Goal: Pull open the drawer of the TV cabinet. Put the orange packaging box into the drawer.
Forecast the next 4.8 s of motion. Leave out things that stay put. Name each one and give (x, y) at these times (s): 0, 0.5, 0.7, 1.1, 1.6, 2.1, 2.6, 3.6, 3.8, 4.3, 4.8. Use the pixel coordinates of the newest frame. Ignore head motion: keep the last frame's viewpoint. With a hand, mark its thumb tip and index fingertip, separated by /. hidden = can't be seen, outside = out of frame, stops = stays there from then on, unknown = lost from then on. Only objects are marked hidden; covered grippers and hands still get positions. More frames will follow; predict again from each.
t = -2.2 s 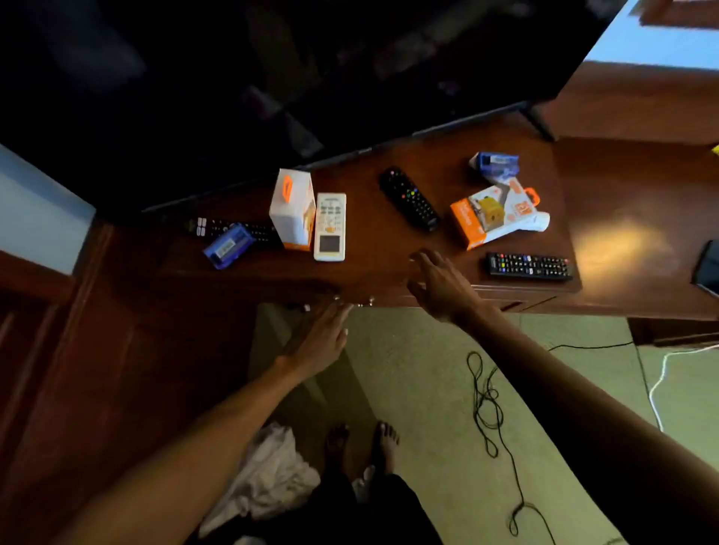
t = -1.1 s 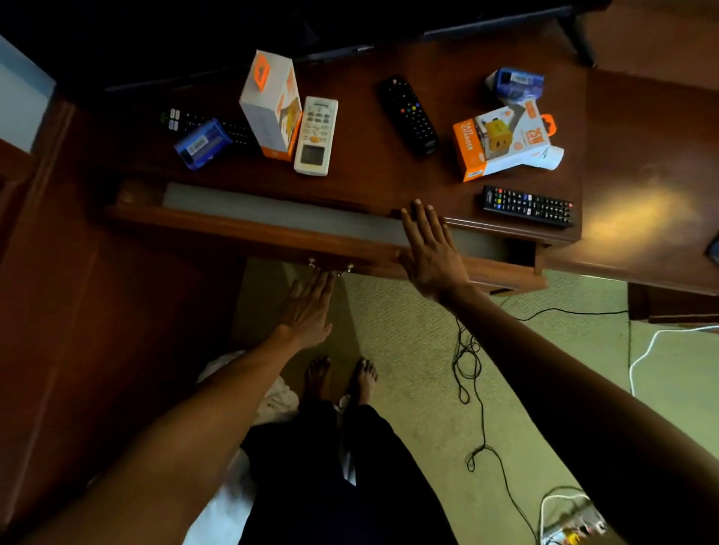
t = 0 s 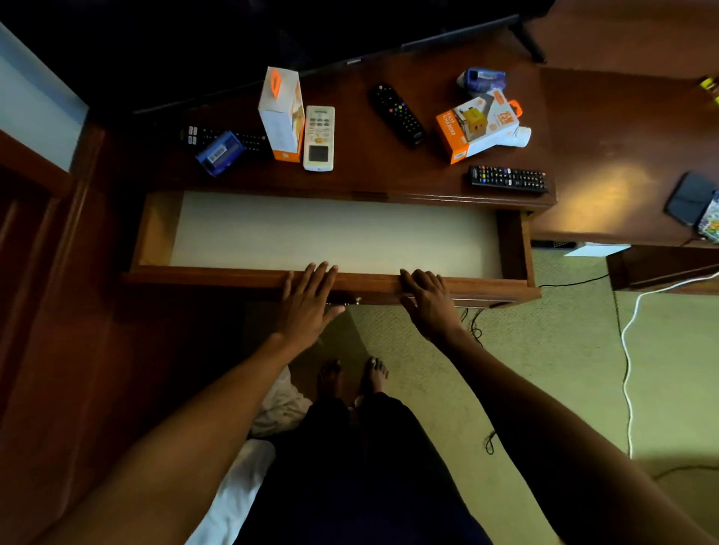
wooden drawer: (335, 245) (331, 259) (342, 263) stops
orange and white charger box: (282, 115) (282, 115) (282, 115) (281, 107) (312, 50) (415, 92) (417, 84) (211, 248) (214, 260) (207, 273) (186, 275)
orange and white charger box: (476, 126) (476, 126) (476, 126) (476, 126) (476, 126) (477, 122) (472, 116) (263, 239) (257, 255) (242, 267) (217, 268)
left hand: (344, 304)/(333, 266) (343, 317)/(331, 299) (334, 268)/(327, 252) (286, 107)/(255, 65) (329, 51)/outside (433, 64)/(425, 11) (431, 55)/(421, 1) (185, 232)/(193, 192) (190, 241)/(201, 210) (198, 258)/(213, 237) (183, 259)/(190, 231)
right hand: (402, 296)/(406, 271) (406, 318)/(403, 302) (395, 308)/(402, 291) (356, 199)/(369, 201) (458, 115)/(470, 115) (491, 116)/(520, 109) (493, 114)/(511, 90) (270, 215)/(271, 194) (268, 234)/(268, 211) (254, 252)/(259, 232) (225, 272)/(233, 241)

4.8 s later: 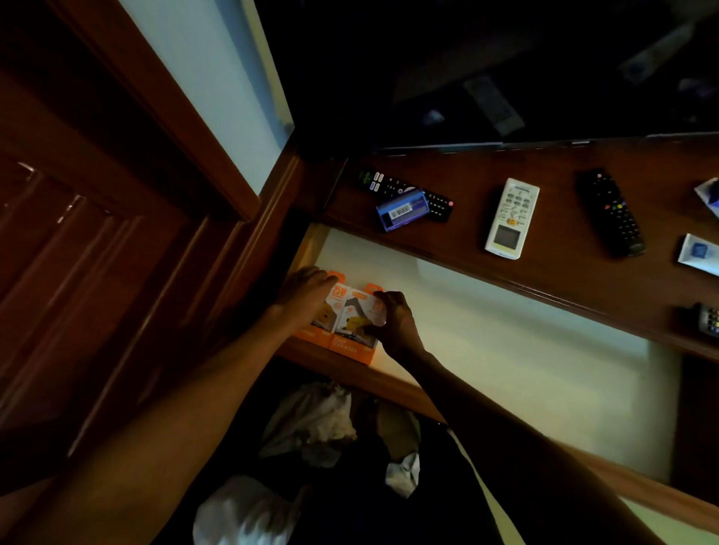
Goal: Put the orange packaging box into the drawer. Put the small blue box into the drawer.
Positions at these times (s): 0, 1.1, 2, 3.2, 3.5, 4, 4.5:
small blue box: (402, 209) (413, 207) (623, 175) (405, 292) (405, 323) (414, 323) (385, 345)
small blue box: (715, 193) (715, 193) outside (469, 297) (447, 338) (443, 338) (404, 354)
left hand: (325, 302)/(338, 273) (421, 232)/(410, 189) (660, 172)/(645, 135) (421, 307)/(413, 266) (413, 335)/(410, 302) (422, 333)/(418, 304) (378, 334)/(391, 321)
right hand: (363, 331)/(377, 296) (465, 291)/(472, 280) outside (467, 326)/(481, 290) (440, 356)/(455, 329) (442, 349)/(456, 321) (414, 363)/(415, 346)

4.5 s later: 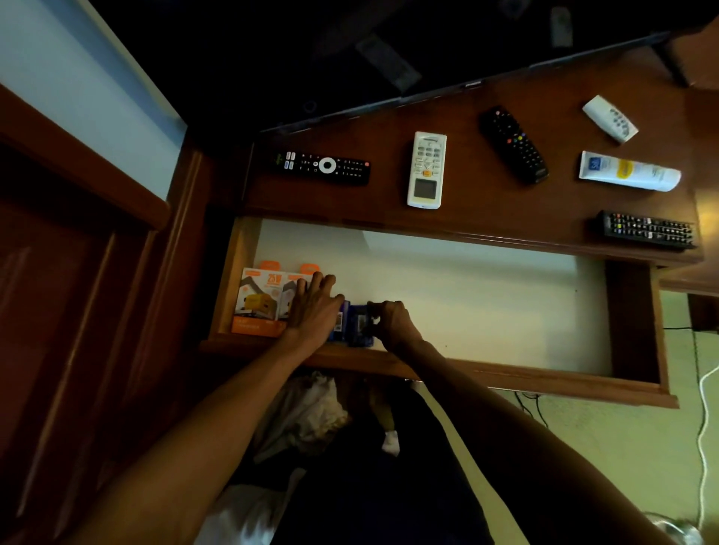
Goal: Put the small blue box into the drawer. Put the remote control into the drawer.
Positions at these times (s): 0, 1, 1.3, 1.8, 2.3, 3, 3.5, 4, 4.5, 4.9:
slim black remote with white ring: (324, 166) (324, 166) (325, 166) (415, 137) (444, 141) (410, 298) (395, 304) (393, 306) (390, 306) (397, 307)
rounded black remote: (513, 145) (513, 145) (513, 145) (504, 133) (513, 162) (461, 296) (440, 298) (435, 304) (415, 312) (423, 319)
left hand: (327, 311)/(338, 296) (344, 183)/(347, 137) (345, 177)/(358, 137) (414, 145)/(420, 105) (451, 150)/(445, 108) (422, 285)/(415, 250) (410, 281)/(396, 256) (405, 288)/(392, 259) (391, 287)/(389, 258) (398, 281)/(398, 260)
right hand: (369, 330)/(368, 314) (425, 198)/(427, 195) (452, 170)/(452, 170) (502, 149)/(512, 109) (505, 189)/(529, 139) (458, 325)/(468, 283) (434, 323)/(449, 290) (430, 316)/(440, 290) (415, 319)/(422, 289) (421, 318)/(429, 287)

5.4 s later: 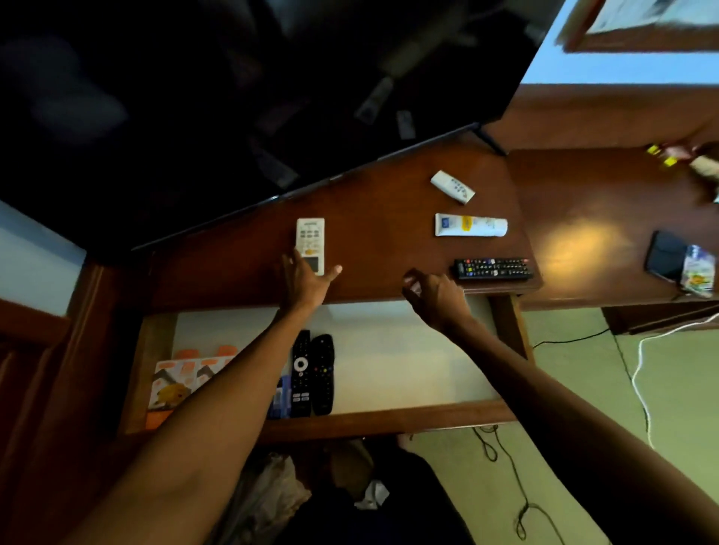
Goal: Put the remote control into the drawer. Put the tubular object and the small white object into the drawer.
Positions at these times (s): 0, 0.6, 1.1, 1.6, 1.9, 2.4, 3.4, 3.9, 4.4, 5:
white remote with display: (310, 246) (334, 234) (326, 257) (333, 364) (347, 378) stops
black remote with colored buttons: (492, 269) (486, 264) (400, 255) (378, 346) (382, 356) (379, 365) (367, 367) stops
white tube with yellow and blue label: (471, 226) (471, 226) (471, 226) (471, 226) (471, 226) (471, 226) (471, 226) (471, 226) (466, 221) (458, 233)
small white remote: (453, 187) (453, 187) (453, 187) (453, 187) (453, 187) (453, 187) (453, 187) (453, 187) (456, 192) (404, 202)
left hand: (340, 266)/(292, 247) (343, 255)/(317, 231) (302, 233)/(301, 225) (327, 337)/(335, 330) (339, 350)/(343, 344) (342, 342)/(346, 338) (347, 326)/(348, 314) (421, 205)/(423, 195) (452, 197)/(465, 176) (409, 212)/(411, 178)
right hand: (405, 289)/(407, 280) (480, 280)/(466, 254) (394, 270)/(392, 229) (373, 361)/(371, 327) (377, 370)/(380, 343) (370, 361)/(386, 343) (381, 342)/(387, 333) (473, 221)/(488, 203) (478, 227)/(476, 215) (470, 244)/(477, 224)

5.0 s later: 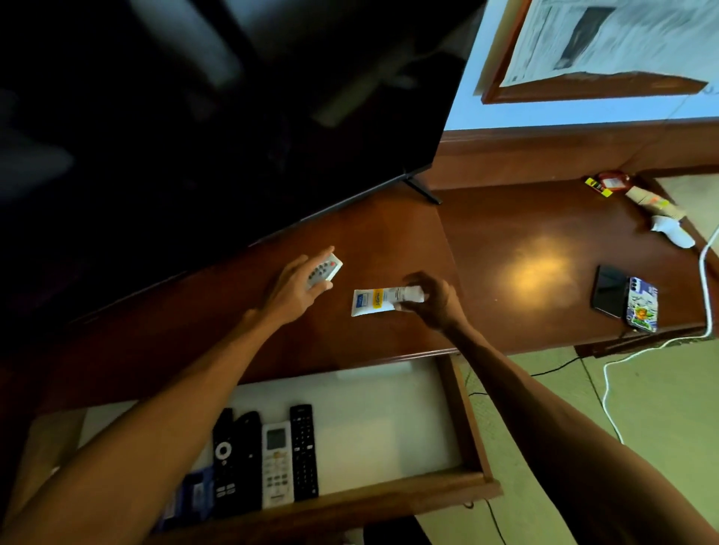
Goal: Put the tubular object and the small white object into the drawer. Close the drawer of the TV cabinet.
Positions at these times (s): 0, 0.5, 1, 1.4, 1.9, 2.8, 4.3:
wooden drawer: (264, 455) (264, 455) (264, 455) (264, 455) (264, 455) (260, 456) (258, 388)
white tube with yellow and blue label: (385, 299) (344, 418) (374, 447) (379, 445) (357, 447) (334, 458) hidden
small white remote: (324, 271) (274, 404) (324, 431) (339, 438) (326, 467) (312, 482) hidden
left hand: (330, 282)/(330, 246) (286, 413)/(283, 368) (336, 442)/(325, 409) (346, 451)/(333, 421) (325, 465)/(317, 428) outside/(209, 531) (205, 403)/(195, 347)
right hand: (398, 310)/(406, 286) (344, 393)/(355, 371) (368, 422)/(374, 405) (374, 416)/(378, 401) (356, 444)/(357, 403) outside/(318, 498) (315, 381)/(309, 337)

